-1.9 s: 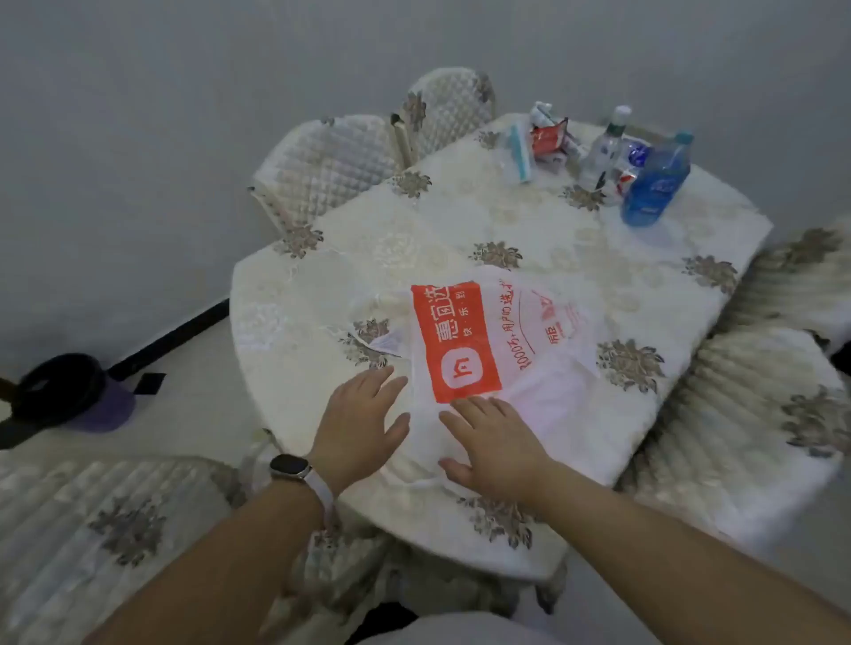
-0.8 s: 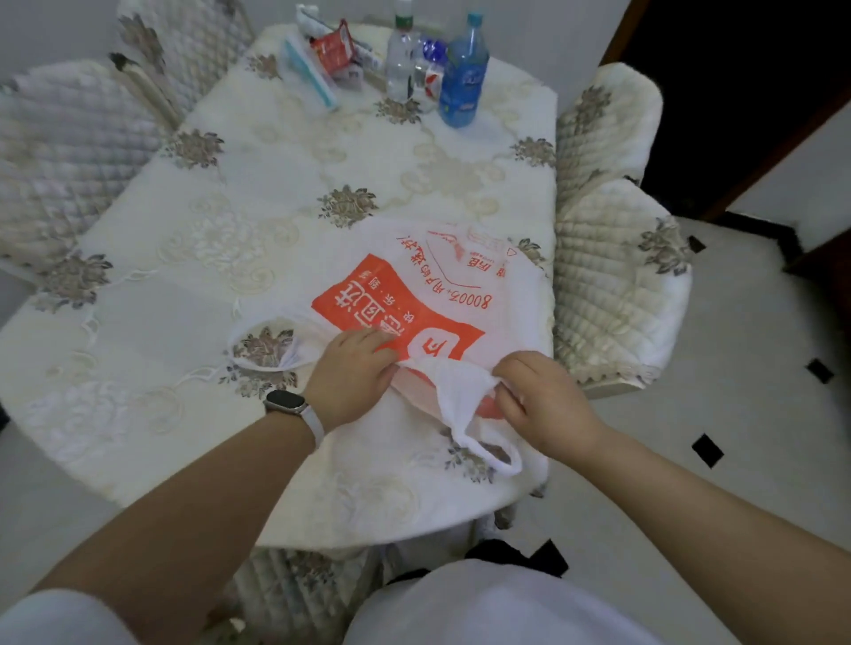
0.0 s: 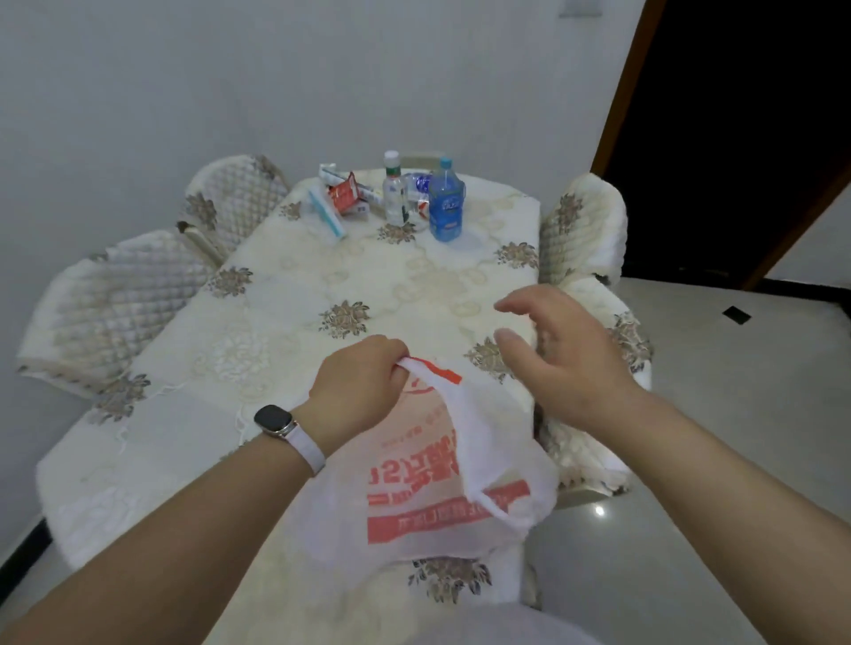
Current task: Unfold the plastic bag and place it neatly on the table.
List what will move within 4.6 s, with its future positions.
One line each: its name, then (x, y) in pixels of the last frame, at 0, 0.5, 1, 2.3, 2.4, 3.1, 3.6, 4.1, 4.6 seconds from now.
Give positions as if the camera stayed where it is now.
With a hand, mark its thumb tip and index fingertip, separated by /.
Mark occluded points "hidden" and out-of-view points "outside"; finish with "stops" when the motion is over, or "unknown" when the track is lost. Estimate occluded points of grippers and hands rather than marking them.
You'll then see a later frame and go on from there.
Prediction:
white plastic bag with red print: (425, 465) (429, 454) (419, 442) (391, 492) (384, 486) (402, 459) (409, 434) (425, 471) (415, 481)
left hand: (400, 358)/(402, 362) (415, 370)/(400, 345) (317, 392)/(321, 386) (335, 439)/(310, 414) (342, 458)/(312, 416) (312, 479)/(276, 432) (271, 480)/(281, 434) (370, 488)/(355, 433) (386, 403)/(387, 411)
right hand: (498, 328)/(492, 312) (451, 357)/(450, 353) (476, 348)/(473, 353) (431, 489)/(430, 444) (422, 482)/(422, 437) (448, 412)/(430, 373) (466, 373)/(467, 377) (456, 393)/(445, 365) (432, 480)/(422, 433)

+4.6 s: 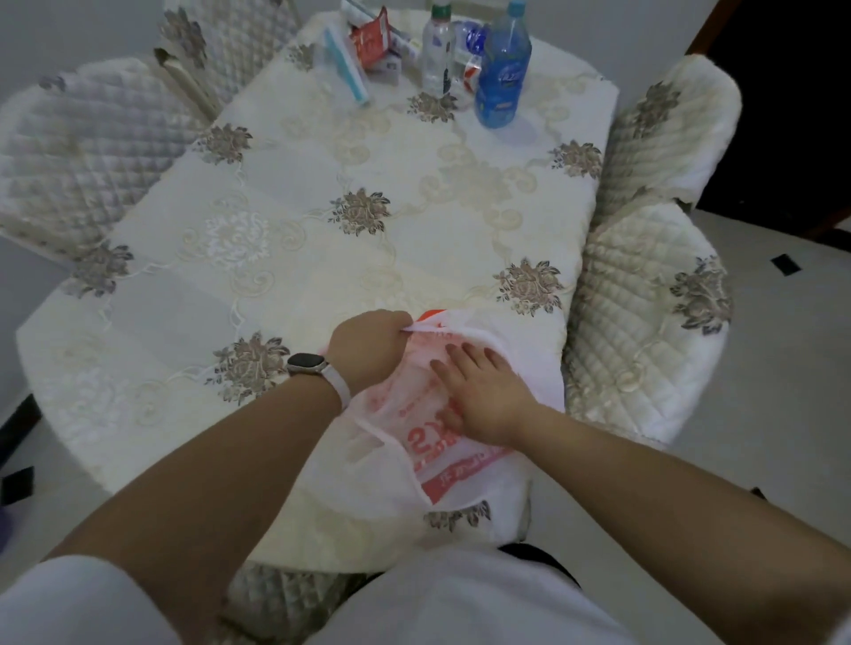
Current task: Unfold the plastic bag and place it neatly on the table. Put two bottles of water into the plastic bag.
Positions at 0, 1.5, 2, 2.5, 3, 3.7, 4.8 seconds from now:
white plastic bag with red print: (425, 412) (403, 374) stops
left hand: (403, 324)/(402, 332) (388, 405)/(388, 363) (778, 473)/(777, 413) outside outside outside outside
right hand: (444, 413)/(439, 361) (477, 443)/(488, 395) (843, 500)/(842, 441) outside outside outside outside

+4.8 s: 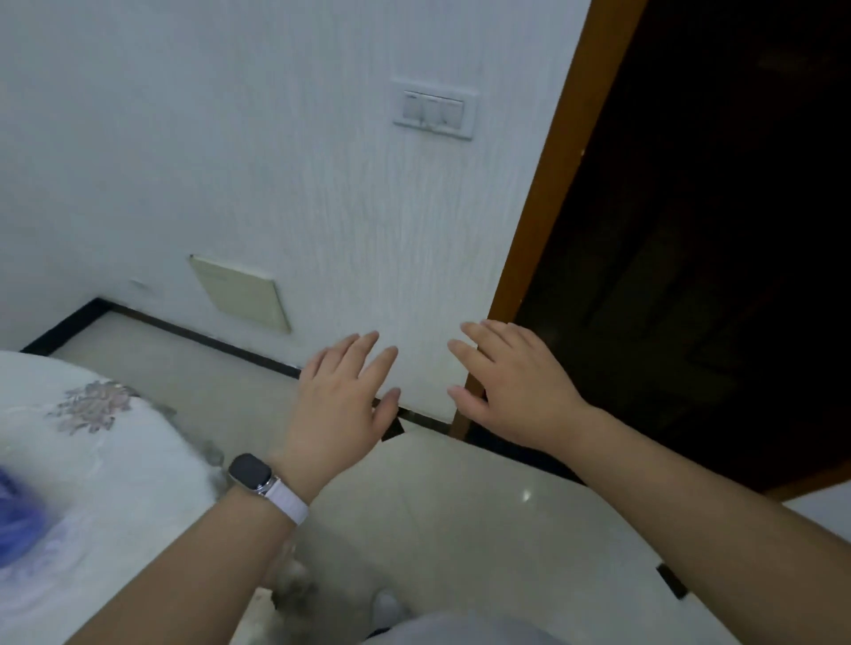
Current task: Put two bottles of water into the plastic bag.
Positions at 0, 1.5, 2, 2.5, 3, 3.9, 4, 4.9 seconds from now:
water bottle with dark blue cap and blue-yellow label: (16, 519) (16, 519) (16, 519) (16, 519) (4, 513) (108, 461) (125, 461) (446, 462)
clear bottle with white cap and green neck label: outside outside outside outside outside outside outside (336, 437)
left hand: (389, 389)/(383, 352) (24, 373)/outside outside outside outside (57, 396)/(44, 414) (70, 401)/(58, 411) (411, 400)/(449, 406)
right hand: (452, 387)/(454, 345) (81, 300)/(55, 300) outside outside outside outside outside (356, 399)/(337, 444)

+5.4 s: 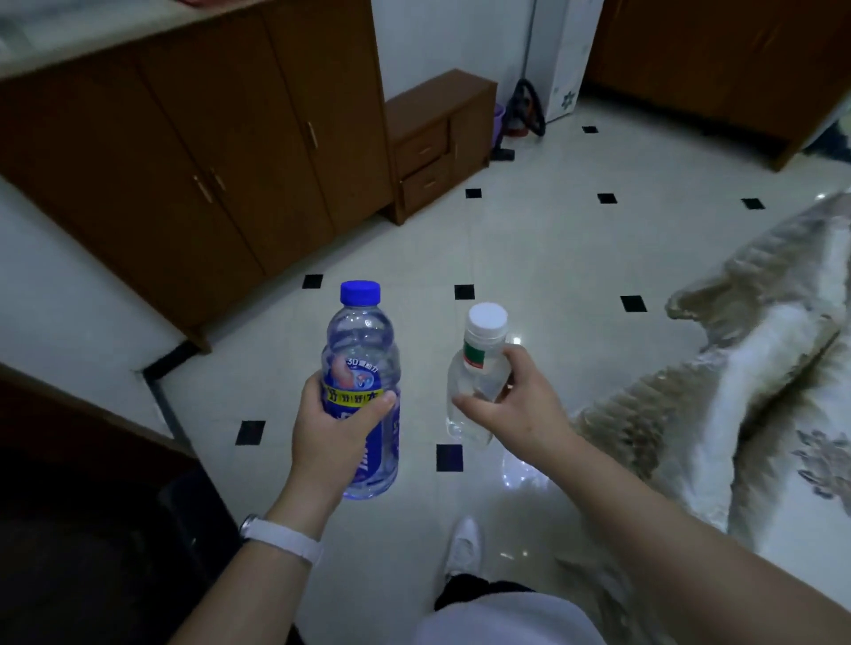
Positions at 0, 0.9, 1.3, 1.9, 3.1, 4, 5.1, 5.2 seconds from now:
water bottle with dark blue cap and blue-yellow label: (360, 394) (341, 169) (412, 143) (546, 76) (740, 61) outside outside outside
clear bottle with white cap and green neck label: (477, 378) (411, 165) (473, 160) (607, 87) (788, 79) outside outside outside
left hand: (390, 395)/(356, 371) (348, 163)/(337, 149) (418, 138)/(411, 124) (559, 70)/(553, 58) (752, 46)/(754, 36) outside outside outside
right hand: (455, 397)/(481, 356) (390, 170)/(410, 145) (452, 158)/(476, 142) (589, 83)/(614, 68) (774, 63)/(807, 59) outside outside outside

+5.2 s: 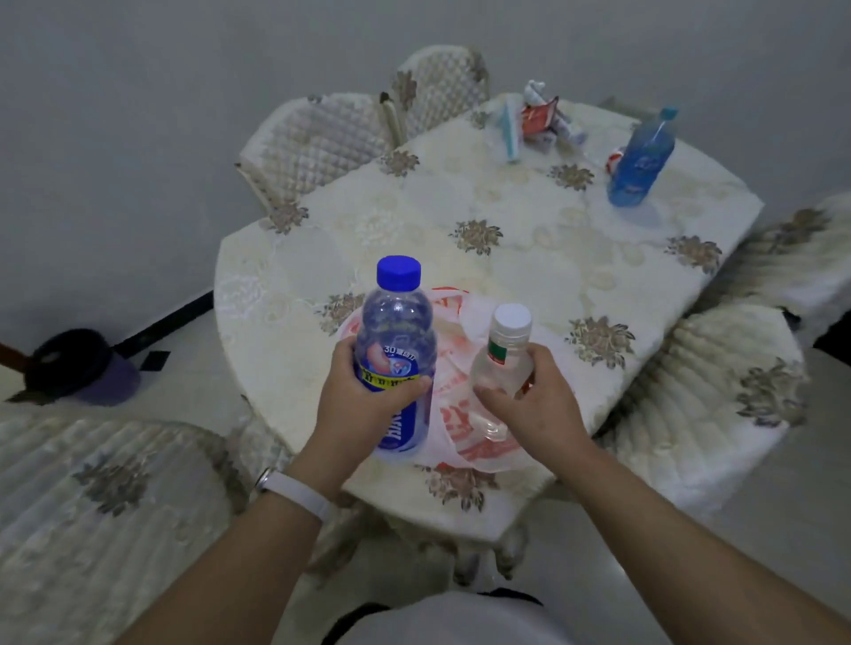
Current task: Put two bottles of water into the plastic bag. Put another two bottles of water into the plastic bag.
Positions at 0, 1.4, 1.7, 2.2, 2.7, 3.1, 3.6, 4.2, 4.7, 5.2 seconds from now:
water bottle with dark blue cap and blue-yellow label: (396, 363) (405, 296) (409, 297) (404, 294) (405, 303) stops
clear bottle with white cap and green neck label: (501, 372) (471, 331) (448, 296) (456, 296) (458, 305) stops
left hand: (424, 385)/(381, 349) (420, 317)/(399, 276) (416, 318)/(400, 279) (401, 307)/(372, 269) (403, 328)/(409, 302) (548, 458)/(556, 412) outside outside outside outside
right hand: (478, 386)/(509, 351) (450, 343)/(478, 316) (426, 295)/(454, 284) (443, 308)/(471, 285) (470, 337)/(492, 323) (619, 495)/(647, 466) outside outside outside outside

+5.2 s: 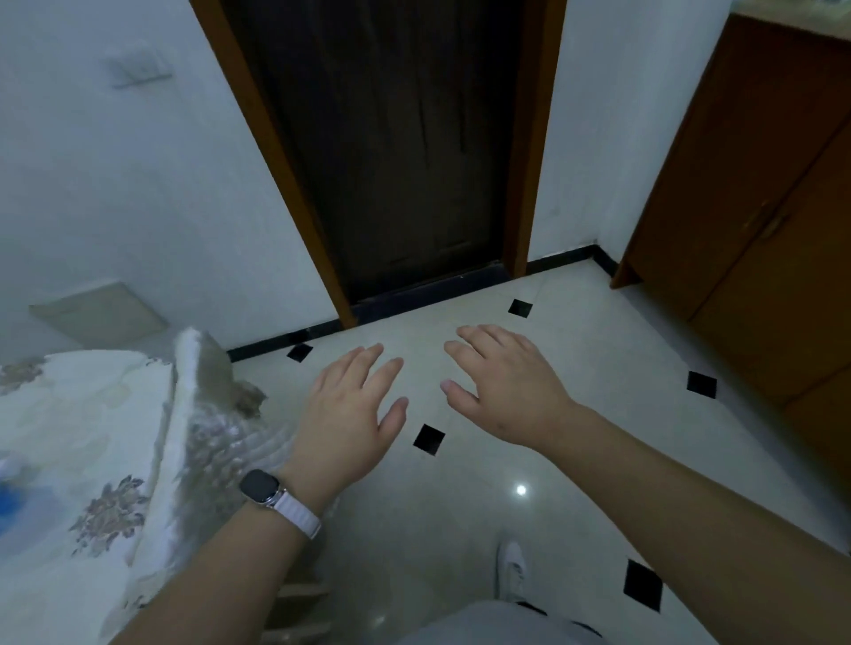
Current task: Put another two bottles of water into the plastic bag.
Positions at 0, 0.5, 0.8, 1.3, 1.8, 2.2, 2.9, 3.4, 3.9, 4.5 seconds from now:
left hand: (398, 399)/(390, 365) (398, 280)/(388, 260) (347, 235)/(340, 219) (262, 204)/(253, 191) (190, 171)/(176, 167) (131, 188)/(110, 188) outside outside outside outside
right hand: (449, 382)/(454, 353) (443, 253)/(441, 234) (379, 216)/(379, 202) (277, 177)/(275, 171) (210, 158)/(205, 158) (147, 166)/(137, 170) outside outside outside outside

